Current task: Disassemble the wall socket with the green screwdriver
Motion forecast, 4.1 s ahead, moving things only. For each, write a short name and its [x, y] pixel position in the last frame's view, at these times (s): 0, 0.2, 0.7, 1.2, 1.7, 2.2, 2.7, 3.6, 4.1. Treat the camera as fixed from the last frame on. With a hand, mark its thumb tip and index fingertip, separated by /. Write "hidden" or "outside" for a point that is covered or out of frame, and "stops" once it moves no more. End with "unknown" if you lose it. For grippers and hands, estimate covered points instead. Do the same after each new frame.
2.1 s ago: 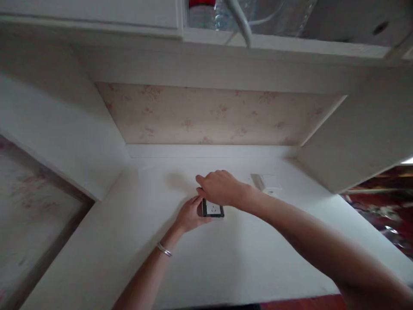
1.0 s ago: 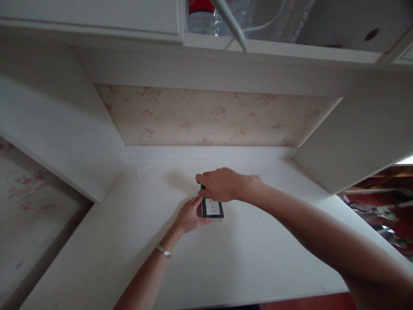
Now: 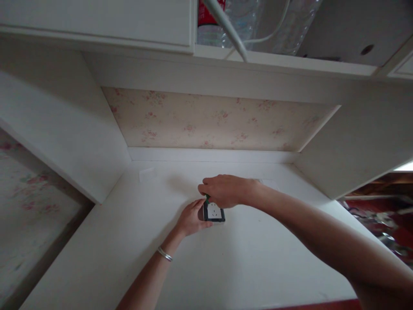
right hand: [209, 201]/[205, 196] [197, 194]/[206, 185] [202, 198]/[205, 189] [205, 199]/[203, 191] [201, 203]/[200, 193] [200, 195]/[204, 191] [203, 194]/[199, 191] [202, 192]/[204, 189] [204, 200]/[201, 191]

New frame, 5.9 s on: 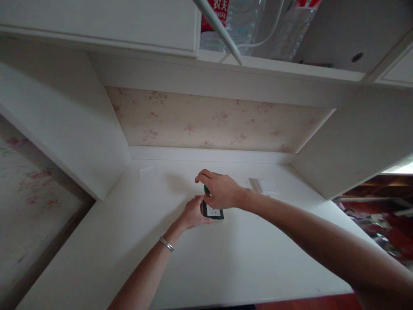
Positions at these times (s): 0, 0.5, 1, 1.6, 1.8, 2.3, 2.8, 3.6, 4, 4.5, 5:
green screwdriver: [207, 190] [208, 189] [215, 185] [236, 194] [236, 193] [234, 192] [231, 193] [248, 207] [231, 223] [230, 215] [230, 215]
dark-framed socket module: hidden [214, 210] [214, 209] [214, 208] [214, 208] [214, 208] [214, 209] [211, 201] [200, 201] [209, 216] [208, 219]
right hand: [204, 193]/[198, 183] [204, 192]/[202, 185] [215, 185]/[212, 183] [234, 188]/[233, 187] [234, 187]/[233, 187] [228, 181]/[230, 183] [227, 184]/[224, 181] [251, 212]/[252, 210] [232, 234]/[231, 227] [227, 219]/[224, 214] [220, 222]/[216, 214]

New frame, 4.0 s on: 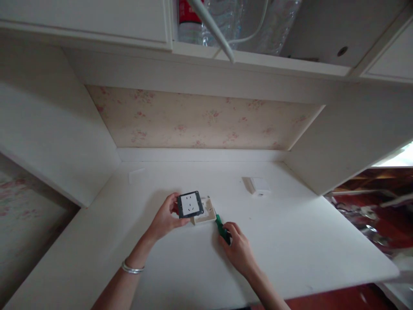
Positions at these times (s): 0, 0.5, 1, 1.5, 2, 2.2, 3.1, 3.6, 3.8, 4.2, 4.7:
dark-framed socket module: [190, 204] [198, 219] [198, 222] [198, 219] [195, 220] [194, 223] [193, 235] [191, 229] [191, 226] stops
left hand: [189, 219]/[181, 195] [196, 236]/[190, 207] [191, 231]/[187, 208] [190, 223]/[187, 208] [187, 224]/[185, 214] [186, 227]/[187, 219] [183, 231]/[183, 227] [181, 229]/[182, 225] [181, 229]/[180, 220] [179, 229]/[179, 221] [185, 229]/[189, 220]
right hand: [223, 236]/[223, 228] [217, 221]/[215, 216] [209, 225]/[206, 216] [211, 223]/[207, 214] [207, 225]/[207, 212] [204, 227]/[202, 217] [203, 240]/[201, 233] [201, 234]/[199, 227] [203, 230]/[199, 222] stops

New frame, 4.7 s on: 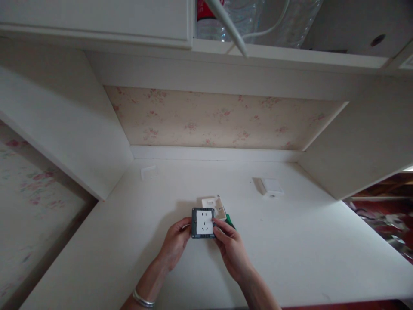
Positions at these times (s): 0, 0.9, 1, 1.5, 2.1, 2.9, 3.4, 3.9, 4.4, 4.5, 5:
dark-framed socket module: [203, 223] [203, 223] [202, 224] [203, 224] [203, 224] [200, 226] [200, 226] [201, 224] [193, 224] [192, 223] [174, 215]
left hand: [197, 227]/[200, 218] [192, 224]/[192, 215] [192, 224]/[191, 214] [193, 224]/[196, 216] [193, 223]/[192, 219] [192, 224]/[197, 223] [192, 222]/[197, 223] [194, 228]/[196, 227] [184, 221]/[189, 221] [182, 222]/[187, 220] [165, 217]/[171, 214]
right hand: [216, 228]/[213, 220] [215, 229]/[213, 219] [215, 229]/[212, 219] [215, 229]/[211, 220] [214, 228]/[211, 219] [211, 231]/[208, 221] [209, 232]/[206, 221] [211, 230]/[208, 222] [201, 229]/[200, 226] [199, 226]/[198, 225] [183, 214]/[177, 215]

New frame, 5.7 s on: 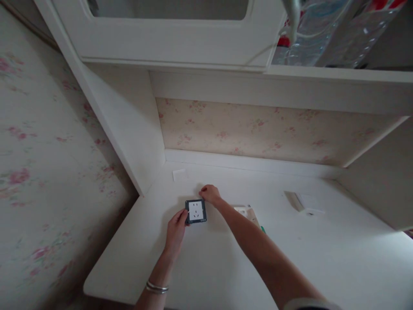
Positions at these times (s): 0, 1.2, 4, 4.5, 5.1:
dark-framed socket module: [196, 211] [197, 210] [195, 172] stops
small metal screw: [199, 192] [199, 193] hidden hidden [183, 180]
left hand: [188, 211]/[189, 209] [194, 212]/[195, 210] [199, 189]/[197, 189] [196, 192]/[197, 193] [183, 182]/[184, 178]
right hand: [201, 193]/[201, 193] [197, 217]/[195, 216] unknown

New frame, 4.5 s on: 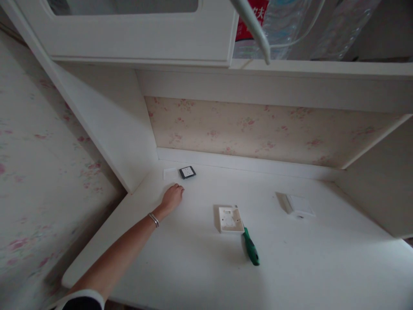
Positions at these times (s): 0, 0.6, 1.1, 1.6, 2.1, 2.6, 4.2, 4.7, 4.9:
green screwdriver: [249, 242] [249, 242] [249, 242] [249, 242] [249, 242] [249, 242] [249, 242] [247, 233] [247, 237]
cream socket back box: [230, 220] [229, 215] [211, 202] [192, 175] [182, 167] [185, 169] stops
white switch box: [300, 206] [300, 206] [300, 206] [300, 206] [300, 206] [300, 206] [221, 214] [216, 217] [216, 218]
left hand: [182, 191]/[184, 192] [171, 180]/[173, 177] [158, 182]/[161, 182] [155, 186]/[161, 180] [157, 187]/[162, 182] [186, 196]/[190, 193] [217, 229]/[215, 204] [210, 235]/[209, 203] [211, 232]/[211, 202]

